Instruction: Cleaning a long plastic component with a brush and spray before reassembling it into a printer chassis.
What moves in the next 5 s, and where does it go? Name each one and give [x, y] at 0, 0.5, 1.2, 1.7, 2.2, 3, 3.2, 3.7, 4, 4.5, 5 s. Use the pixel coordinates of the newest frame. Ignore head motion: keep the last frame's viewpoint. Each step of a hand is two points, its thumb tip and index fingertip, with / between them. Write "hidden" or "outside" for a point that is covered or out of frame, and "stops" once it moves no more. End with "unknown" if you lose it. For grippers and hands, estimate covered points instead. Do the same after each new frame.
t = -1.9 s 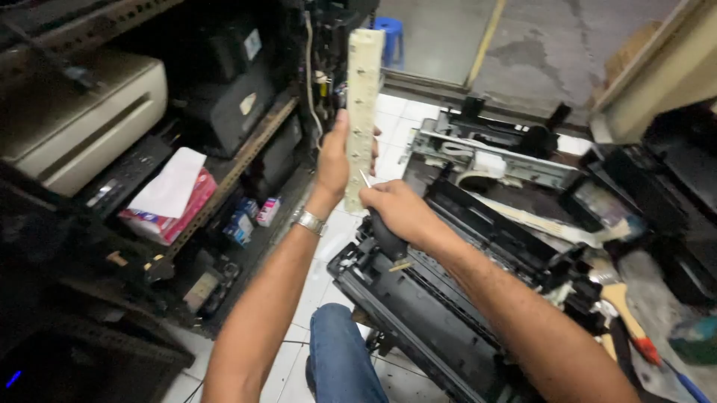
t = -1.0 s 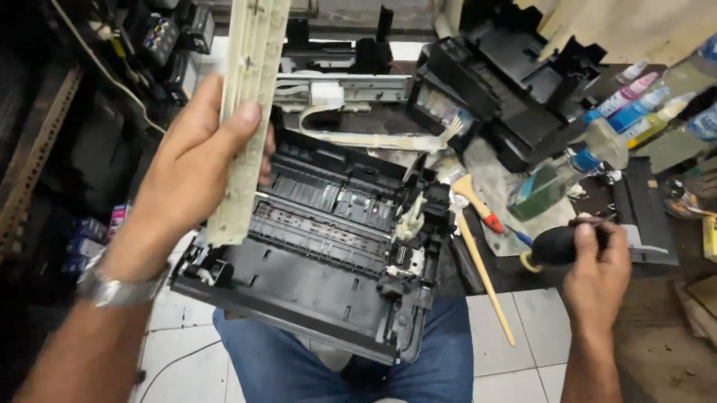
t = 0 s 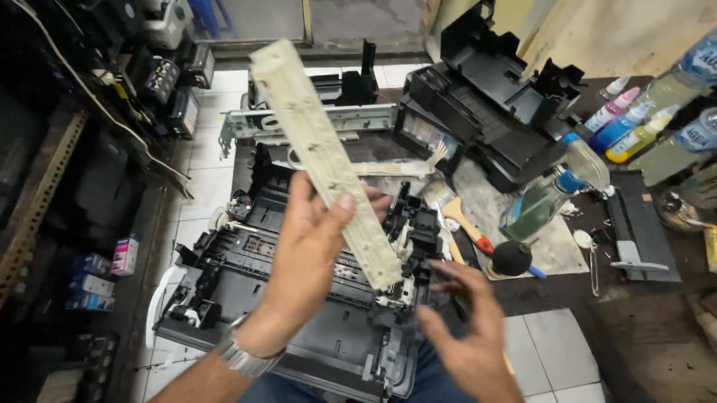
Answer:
long cream plastic strip: [326, 163] [304, 181] [290, 175] [293, 179] [300, 185] [288, 179] [285, 179] [265, 173] [257, 173] [245, 170] [236, 165]
small white tissue wad: [447, 225] [447, 225] [447, 225] [450, 230] [452, 222] [456, 206] [440, 193] [310, 279] [312, 270] [317, 269] [304, 275]
left hand: [348, 200]/[338, 155] [345, 192]/[324, 163] [274, 165]/[332, 162] [283, 164]/[334, 170] [266, 162]/[340, 171] [250, 162]/[337, 169] [249, 164]/[331, 168] [240, 167]/[309, 164] [238, 170]/[302, 162] [228, 172]/[290, 158] [226, 172]/[284, 160]
right hand: [419, 312]/[438, 264] [365, 267]/[368, 238] [465, 261]/[464, 239] [456, 240]/[457, 237] [461, 229]/[458, 218] [454, 214]/[467, 208] [447, 212]/[463, 197] [322, 296]/[320, 270] [317, 288]/[324, 280] [323, 283]/[328, 265] [311, 286]/[315, 273]

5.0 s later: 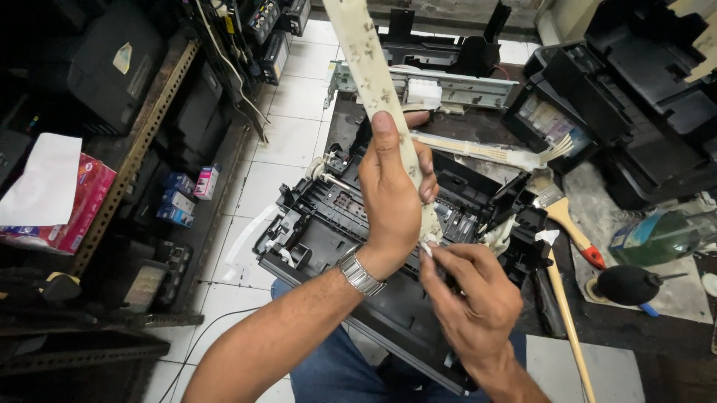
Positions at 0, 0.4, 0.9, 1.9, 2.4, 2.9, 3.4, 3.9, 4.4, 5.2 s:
long cream plastic strip: [387, 118] [381, 116] [381, 115] [386, 117] [385, 116] [392, 118] [393, 118] [394, 117] [397, 120] [404, 121]
small white tissue wad: [428, 249] [435, 240] [457, 232] [443, 234] [472, 220] [443, 236] [452, 229] [451, 233] [478, 222] [439, 236]
left hand: [382, 123]/[432, 122] [371, 123]/[429, 119] [370, 121]/[429, 118] [380, 124]/[441, 121] [376, 122]/[439, 119] [383, 122]/[445, 122] [383, 123]/[445, 122] [381, 120]/[450, 123] [380, 117]/[454, 125] [384, 118]/[455, 129]
right hand: [424, 260]/[431, 249] [432, 250]/[441, 241] [449, 246]/[457, 231] [440, 245]/[448, 236] [469, 233]/[479, 223] [451, 248]/[450, 243] [457, 241]/[457, 230] [452, 242]/[457, 237] [477, 227]/[491, 219] [443, 251]/[443, 239]

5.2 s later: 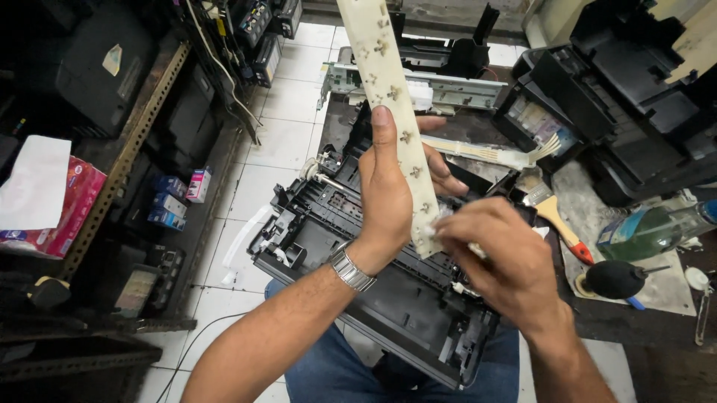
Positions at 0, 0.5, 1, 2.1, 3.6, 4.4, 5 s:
long cream plastic strip: [395, 119] [402, 130] [397, 125] [393, 121] [422, 115] [447, 157] [456, 172]
small white tissue wad: [431, 231] [436, 236] [412, 246] [411, 253] [416, 242] [483, 56] [590, 49]
left hand: [377, 115]/[446, 126] [383, 114]/[451, 129] [378, 114]/[444, 129] [377, 118]/[420, 139] [412, 122]/[446, 134] [438, 145]/[465, 158] [441, 139]/[495, 170]
right hand: [436, 245]/[435, 233] [447, 249]/[444, 237] [421, 260]/[415, 246] [420, 266]/[420, 258] [417, 254]/[420, 249] [489, 69]/[488, 63] [625, 43]/[657, 3]

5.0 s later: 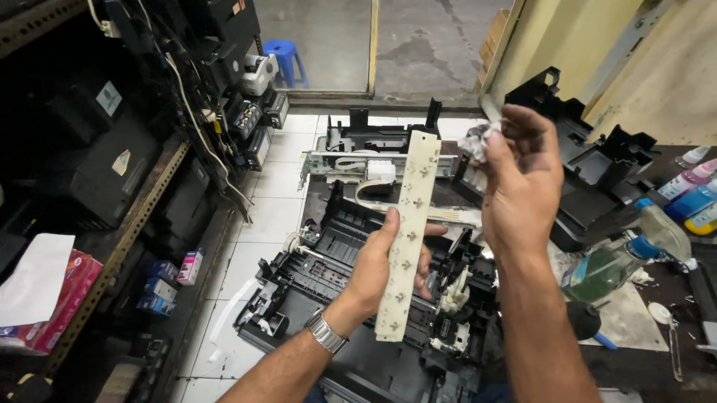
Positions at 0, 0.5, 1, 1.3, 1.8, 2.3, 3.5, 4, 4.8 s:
long cream plastic strip: [408, 235] [416, 243] [418, 246] [416, 247] [412, 246] [414, 249] stops
small white tissue wad: [478, 141] [481, 170] [434, 183] [447, 169] [433, 180] [451, 164] [477, 182] [462, 197] [455, 212]
left hand: [390, 210]/[440, 230] [404, 209]/[445, 252] [431, 226]/[446, 245] [427, 226]/[440, 255] [423, 224]/[436, 249] [426, 224]/[439, 254] [429, 228]/[445, 236] [430, 228]/[446, 250] [396, 214]/[435, 281]
right hand: [499, 137]/[511, 112] [478, 184]/[488, 147] [444, 182]/[436, 166] [459, 180]/[443, 170] [437, 177]/[434, 163] [455, 168]/[453, 155] [484, 185]/[487, 169] [468, 197]/[470, 190] [461, 213]/[462, 206]

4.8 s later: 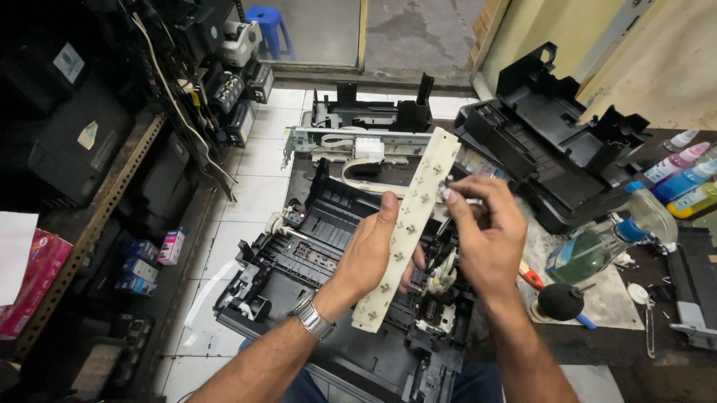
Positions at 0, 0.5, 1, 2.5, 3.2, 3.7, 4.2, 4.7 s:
long cream plastic strip: [407, 229] [407, 227] [409, 229] [408, 234] [406, 229] [410, 226] [397, 219] [393, 210]
small white tissue wad: [446, 193] [415, 222] [419, 206] [430, 199] [439, 225] [399, 243] [382, 304] [375, 295]
left hand: [383, 195]/[423, 264] [380, 201]/[427, 234] [383, 196]/[426, 262] [395, 202]/[426, 275] [381, 194]/[431, 211] [367, 195]/[398, 193] [359, 183]/[421, 211] [368, 185]/[420, 209]
right hand: [452, 194]/[453, 187] [427, 225]/[424, 217] [428, 210]/[426, 205] [439, 205]/[434, 197] [451, 229]/[451, 218] [410, 242]/[410, 236] [397, 305]/[394, 296] [391, 302]/[385, 292]

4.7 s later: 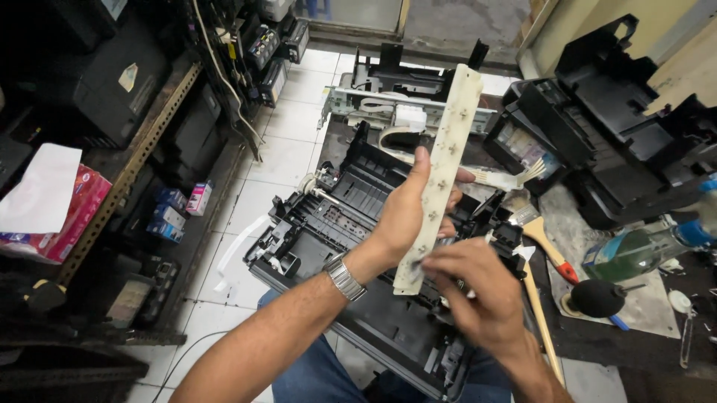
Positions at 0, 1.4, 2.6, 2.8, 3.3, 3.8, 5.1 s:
long cream plastic strip: [441, 181] [491, 199] [606, 210] [606, 216] [568, 191] [546, 202] [665, 208]
black rubber bulb air blower: [596, 298] [596, 298] [596, 298] [596, 298] [596, 298] [596, 298] [556, 378]
small white tissue wad: [418, 266] [693, 276] stops
long thin wooden-handled brush: [540, 319] [540, 310] [617, 309] [604, 314] [696, 343] [611, 308] [640, 328]
left hand: [420, 152]/[471, 184] [497, 186]/[507, 171] [616, 153]/[639, 204] [622, 159]/[601, 166] [617, 175]/[588, 170] [571, 179]/[569, 178] [689, 187]/[679, 206]
right hand: [429, 276]/[425, 264] [555, 357]/[551, 373] outside/[627, 388] [595, 398]/[612, 375] outside [634, 360]/[647, 345] [546, 339]/[542, 346]

